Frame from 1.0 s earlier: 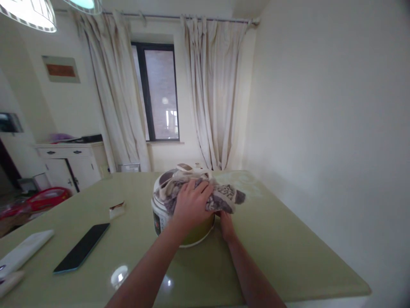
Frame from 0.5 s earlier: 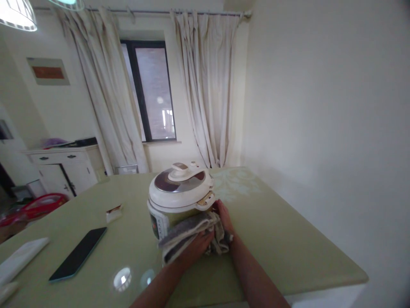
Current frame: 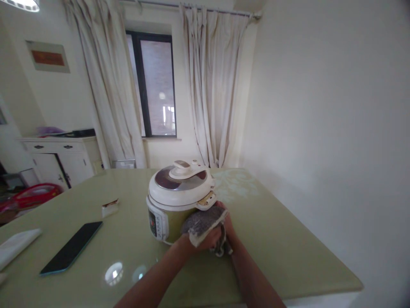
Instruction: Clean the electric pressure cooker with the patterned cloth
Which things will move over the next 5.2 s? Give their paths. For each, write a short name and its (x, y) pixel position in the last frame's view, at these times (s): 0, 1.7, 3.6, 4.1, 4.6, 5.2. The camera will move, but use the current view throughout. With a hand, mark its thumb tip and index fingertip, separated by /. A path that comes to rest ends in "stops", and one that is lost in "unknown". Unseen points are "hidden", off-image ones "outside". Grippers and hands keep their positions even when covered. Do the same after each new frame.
grey and cream patterned cloth: (205, 226) (154, 225) (183, 179) (209, 196) (179, 195) (214, 201)
white and gold electric pressure cooker: (181, 203) (183, 205) hidden (185, 210) (185, 214) (184, 209)
left hand: (212, 232)/(223, 228) (159, 226)/(161, 216) unknown
right hand: (216, 203)/(212, 204) (176, 165)/(179, 165) (175, 184)/(175, 172) (192, 193)/(199, 183) (156, 220)/(158, 205) (197, 181)/(202, 177)

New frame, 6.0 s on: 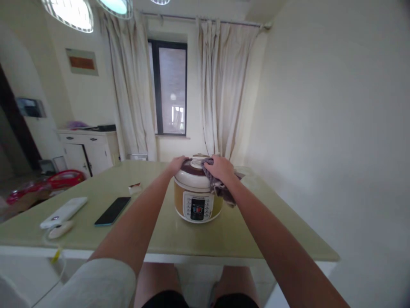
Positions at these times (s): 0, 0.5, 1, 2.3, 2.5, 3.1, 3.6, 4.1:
grey and cream patterned cloth: (221, 181) (198, 177) (205, 179) (224, 179) (213, 180) (226, 177) (220, 179) (211, 181)
white and gold electric pressure cooker: (197, 190) (197, 192) hidden (201, 182) (199, 183) (201, 184) (200, 182) (199, 185)
right hand: (206, 162)/(211, 160) (184, 184)/(187, 173) (195, 177)/(196, 167) (217, 160)/(220, 161) (208, 166)/(212, 164) (217, 160)/(220, 161) (211, 161)/(215, 161) (202, 170)/(206, 166)

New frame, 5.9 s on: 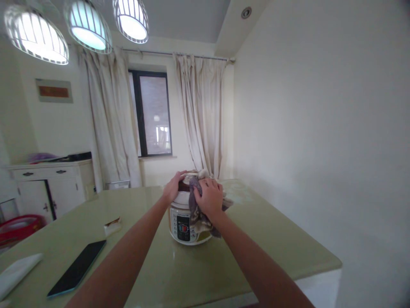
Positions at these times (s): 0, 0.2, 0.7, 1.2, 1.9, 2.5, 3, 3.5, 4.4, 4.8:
grey and cream patterned cloth: (202, 205) (193, 204) (189, 216) (185, 218) (198, 210) (202, 202) (211, 203) (190, 230) (183, 224) (180, 221)
white and gold electric pressure cooker: hidden (191, 212) (194, 207) (195, 206) (194, 212) (192, 211) (193, 210) (193, 208) (194, 209) (196, 205)
right hand: (195, 188)/(198, 184) (181, 198)/(185, 190) (170, 217)/(168, 210) (158, 219)/(158, 219) (185, 216)/(186, 203) (193, 203)/(193, 190) (206, 179)/(209, 179) (177, 242)/(173, 243) unknown

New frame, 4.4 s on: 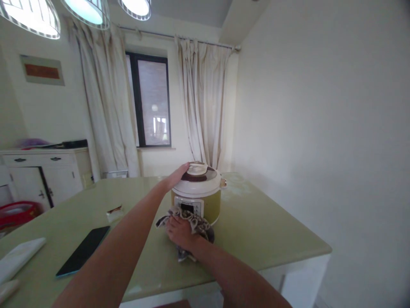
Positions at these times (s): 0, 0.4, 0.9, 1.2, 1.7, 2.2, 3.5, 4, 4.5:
grey and cream patterned cloth: (185, 209) (182, 206) (202, 192) (210, 188) (204, 210) (204, 191) (212, 212) (195, 200) (194, 194)

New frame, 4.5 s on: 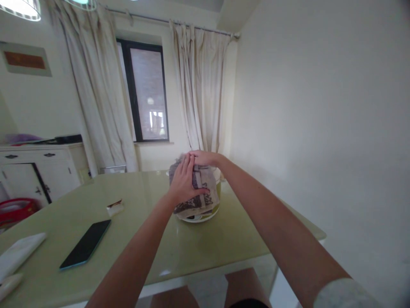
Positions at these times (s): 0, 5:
right hand: (188, 156)/(188, 152) (225, 170)/(221, 168)

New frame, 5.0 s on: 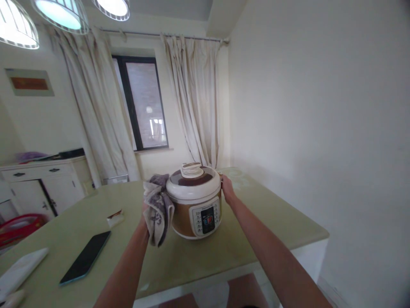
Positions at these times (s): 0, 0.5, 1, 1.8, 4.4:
grey and cream patterned cloth: hidden (163, 200) (172, 215) (203, 197) (199, 202)
right hand: (221, 174)/(217, 172) (215, 213)/(221, 201) unknown

